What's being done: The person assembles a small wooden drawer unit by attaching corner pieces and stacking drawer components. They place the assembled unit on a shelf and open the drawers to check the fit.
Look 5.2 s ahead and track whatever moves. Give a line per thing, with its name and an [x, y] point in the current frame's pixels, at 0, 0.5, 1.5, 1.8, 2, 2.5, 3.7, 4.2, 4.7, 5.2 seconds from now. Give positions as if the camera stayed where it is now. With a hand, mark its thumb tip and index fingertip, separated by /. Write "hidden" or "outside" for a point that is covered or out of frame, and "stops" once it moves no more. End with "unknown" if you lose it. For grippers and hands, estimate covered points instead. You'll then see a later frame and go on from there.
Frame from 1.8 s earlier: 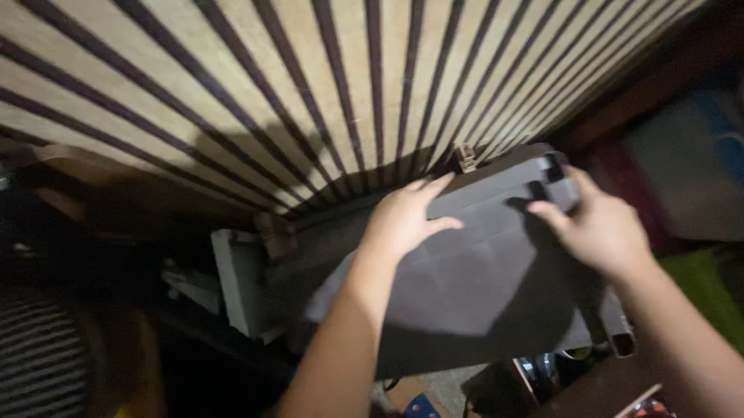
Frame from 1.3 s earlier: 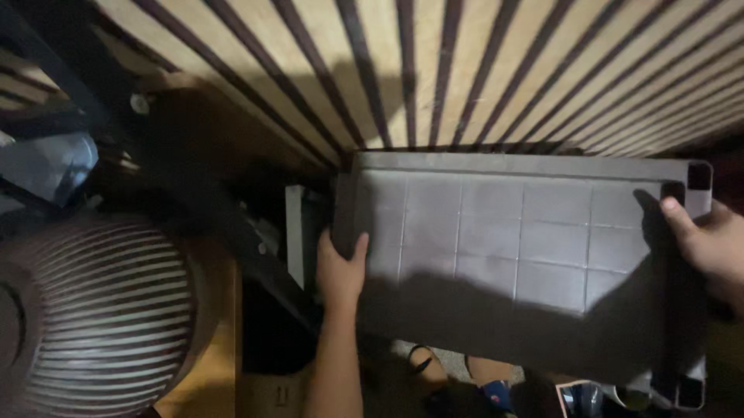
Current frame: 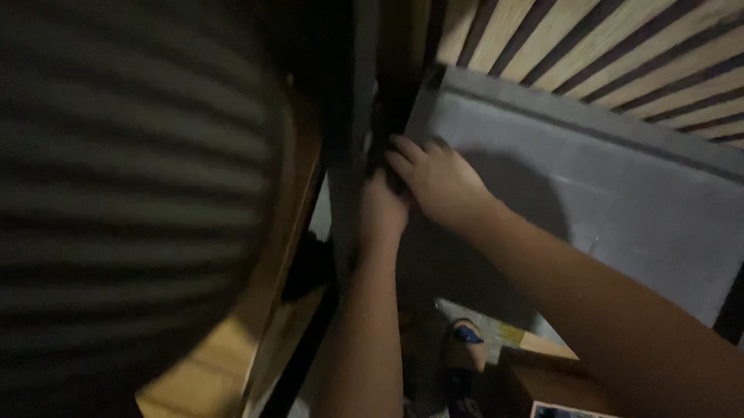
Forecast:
dark brown plastic shelf tray: [575, 226] [562, 228] [564, 228] [561, 221] [556, 220] [547, 225] [525, 217] [531, 213] [532, 225] [531, 209]
left hand: [417, 182]/[395, 166] [395, 302]/[377, 283] [384, 275]/[380, 267] [376, 275]/[370, 260] [357, 277]/[361, 263] [363, 279]/[363, 257] [356, 281]/[352, 257] [356, 274]/[355, 267] [362, 279]/[361, 269] [388, 262]/[366, 239]
right hand: [418, 185]/[395, 154] [408, 229]/[376, 203] [395, 248]/[373, 240] [395, 241]/[377, 233] [392, 244]/[372, 235] [390, 251]/[365, 239] [385, 248]/[360, 237] [390, 251]/[358, 239] [368, 220]/[373, 235] [389, 278]/[362, 240]

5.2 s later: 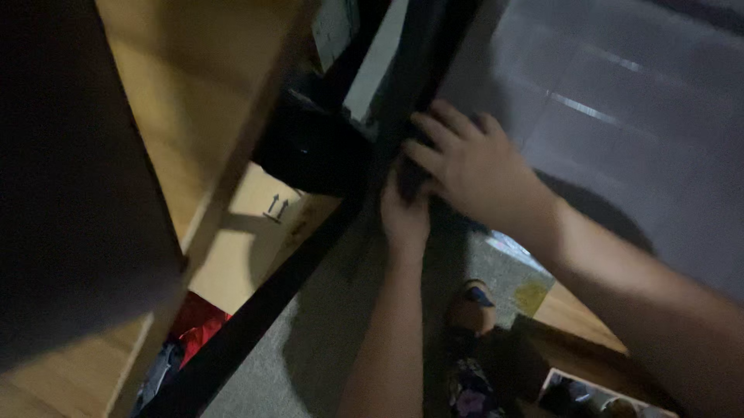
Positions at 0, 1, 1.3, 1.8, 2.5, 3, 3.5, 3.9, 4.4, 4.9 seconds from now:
dark brown plastic shelf tray: [634, 134] [701, 91] outside outside outside [741, 116] [668, 156] [655, 157] [662, 158] [681, 144]
left hand: [429, 184]/[407, 155] [451, 129]/[435, 107] [470, 98]/[450, 73] [495, 61]/[473, 21] outside outside outside outside outside outside
right hand: [431, 193]/[409, 141] [498, 134]/[498, 71] [536, 99]/[538, 26] [544, 63]/outside [554, 110]/[574, 37] outside outside outside outside outside

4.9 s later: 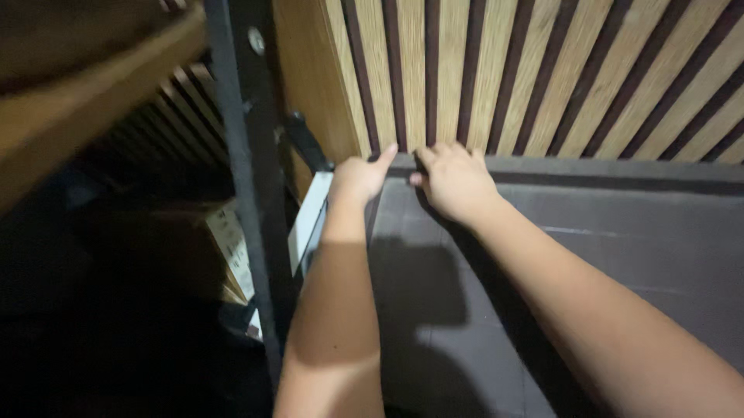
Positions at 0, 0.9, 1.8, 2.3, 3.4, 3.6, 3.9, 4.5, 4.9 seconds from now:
dark brown plastic shelf tray: [570, 284] [575, 317] [610, 260] [602, 273] [521, 284] [493, 281] [492, 276] [536, 317] [514, 295]
left hand: [397, 146]/[364, 170] [479, 147]/[468, 139] outside outside [715, 307]/[682, 238] [678, 309]/[643, 241] [661, 304]/[630, 244] [467, 245]/[456, 236] [337, 228]/[354, 259]
right hand: [415, 175]/[426, 158] [560, 150]/[563, 118] outside outside outside [674, 208]/[691, 218] [661, 209]/[678, 207] [698, 236]/[731, 223] [398, 216]/[395, 203]

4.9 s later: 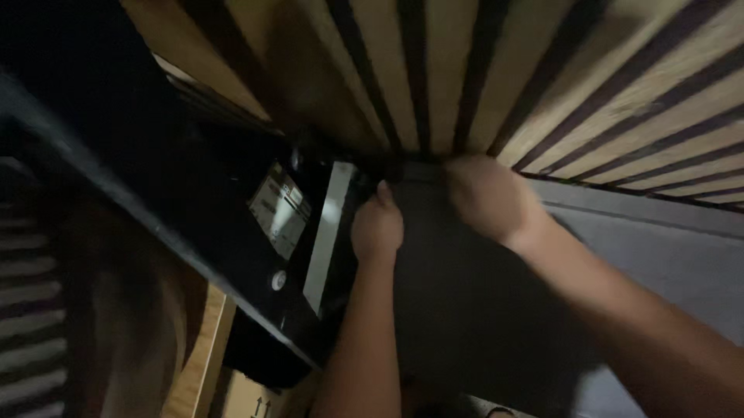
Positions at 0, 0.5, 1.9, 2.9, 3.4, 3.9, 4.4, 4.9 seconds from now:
dark brown plastic shelf tray: [558, 296] [539, 303] [565, 304] stops
left hand: [383, 183]/[393, 216] [372, 187]/[384, 227] [687, 275]/outside outside outside outside outside outside
right hand: [461, 191]/[459, 172] [406, 176]/[400, 161] outside/[727, 296] unknown

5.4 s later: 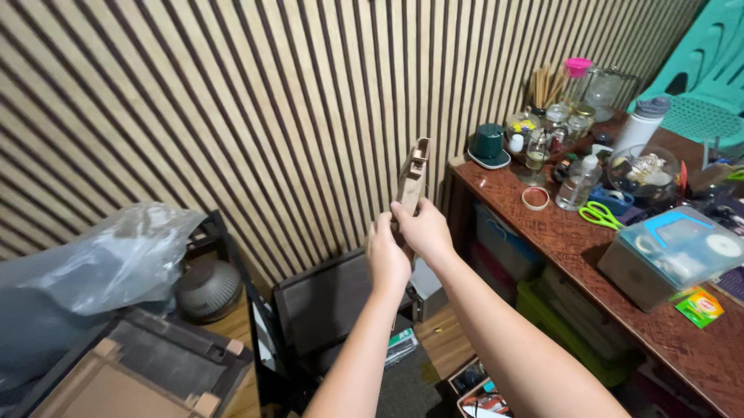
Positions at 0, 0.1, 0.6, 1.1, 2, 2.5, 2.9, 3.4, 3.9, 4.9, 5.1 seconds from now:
tan ribbed side panel: [410, 215] [409, 215] [405, 207] [423, 199] [419, 240] [420, 249] [415, 248] [416, 250] [412, 248] [414, 252] [419, 248]
left hand: [412, 237]/[395, 216] [413, 234]/[396, 211] [400, 161]/[392, 145] [400, 200]/[397, 191] [392, 233]/[386, 227] [378, 265]/[375, 262] [384, 208]/[380, 198] [388, 208]/[389, 198] [419, 204]/[419, 210] [422, 208]/[420, 214] [425, 208]/[422, 218]
right hand: [396, 206]/[407, 209] [399, 201]/[408, 201] [409, 190]/[418, 186] [420, 197]/[415, 189] [420, 215]/[426, 209] [417, 233]/[418, 220] [412, 236]/[411, 224] [413, 237]/[413, 224] [404, 236]/[410, 235] [410, 242]/[418, 238] [412, 239]/[419, 240]

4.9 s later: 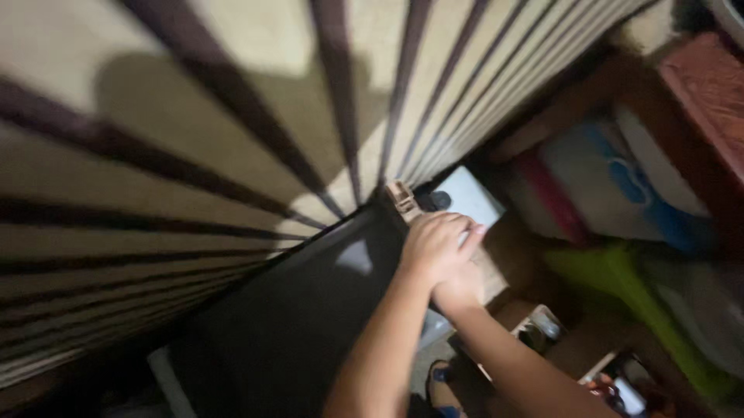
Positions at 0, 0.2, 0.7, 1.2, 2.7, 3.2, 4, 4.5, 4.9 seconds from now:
tan ribbed side panel: [428, 255] [437, 247] [426, 239] [405, 246] [451, 261] stops
tan ribbed side panel: hidden hidden hidden hidden outside outside outside [256, 326] [253, 318]
left hand: [483, 227]/[472, 231] [486, 222]/[472, 234] [483, 216]/[472, 228] [478, 236]/[476, 217] outside outside outside outside outside
right hand: [432, 260]/[445, 248] [437, 257]/[446, 253] [425, 255]/[432, 255] [424, 264]/[428, 250] outside outside outside [247, 320]/[261, 308] [235, 305]/[253, 308]

